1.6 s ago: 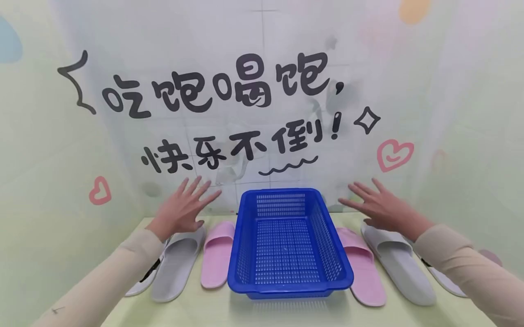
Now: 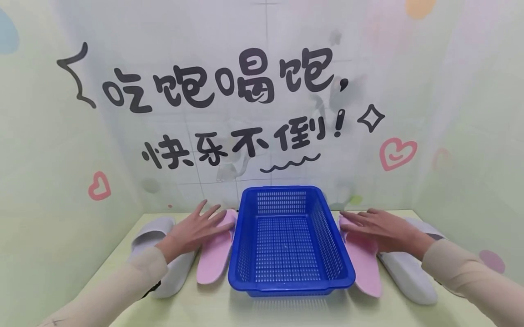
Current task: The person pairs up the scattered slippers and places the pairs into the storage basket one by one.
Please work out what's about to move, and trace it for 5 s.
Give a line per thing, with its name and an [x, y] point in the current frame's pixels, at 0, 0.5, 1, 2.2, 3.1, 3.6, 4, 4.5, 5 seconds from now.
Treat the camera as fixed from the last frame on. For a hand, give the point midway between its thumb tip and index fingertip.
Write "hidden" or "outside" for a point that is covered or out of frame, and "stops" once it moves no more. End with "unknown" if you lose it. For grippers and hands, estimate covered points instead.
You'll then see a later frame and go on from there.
pink slipper: [216, 247] [213, 231] [228, 214] [253, 210] [257, 215] [254, 216] stops
pink slipper: [362, 256] [365, 236] [344, 215] [332, 208] [334, 214] [331, 216] stops
left hand: [212, 230] [205, 214] [212, 206] [235, 212] stops
right hand: [347, 235] [357, 217] [346, 207] [336, 209] [338, 215] [333, 217] stops

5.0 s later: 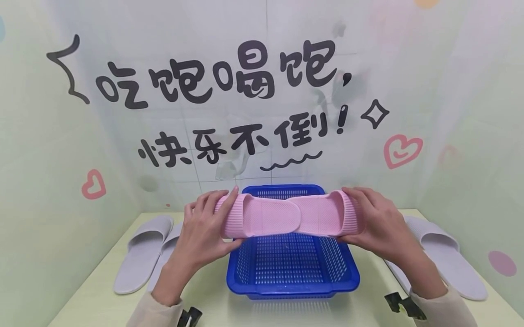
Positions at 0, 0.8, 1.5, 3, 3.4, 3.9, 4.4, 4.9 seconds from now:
left hand: [234, 216] [237, 217] [239, 218] [242, 221] stops

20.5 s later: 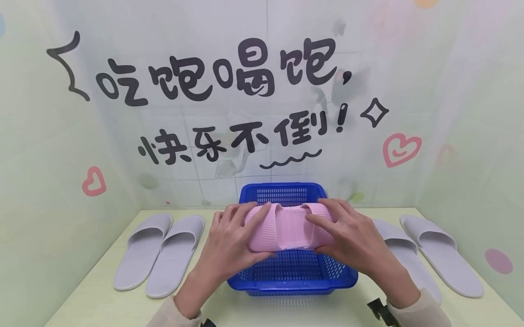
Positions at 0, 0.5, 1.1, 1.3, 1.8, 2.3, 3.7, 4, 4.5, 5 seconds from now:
left hand: [266, 231] [266, 232] [267, 232] [268, 232] [268, 234] [271, 233] [273, 235] stops
right hand: [302, 235] [302, 236] [300, 237] [300, 237] [299, 238] [300, 238] [297, 240] [296, 241] stops

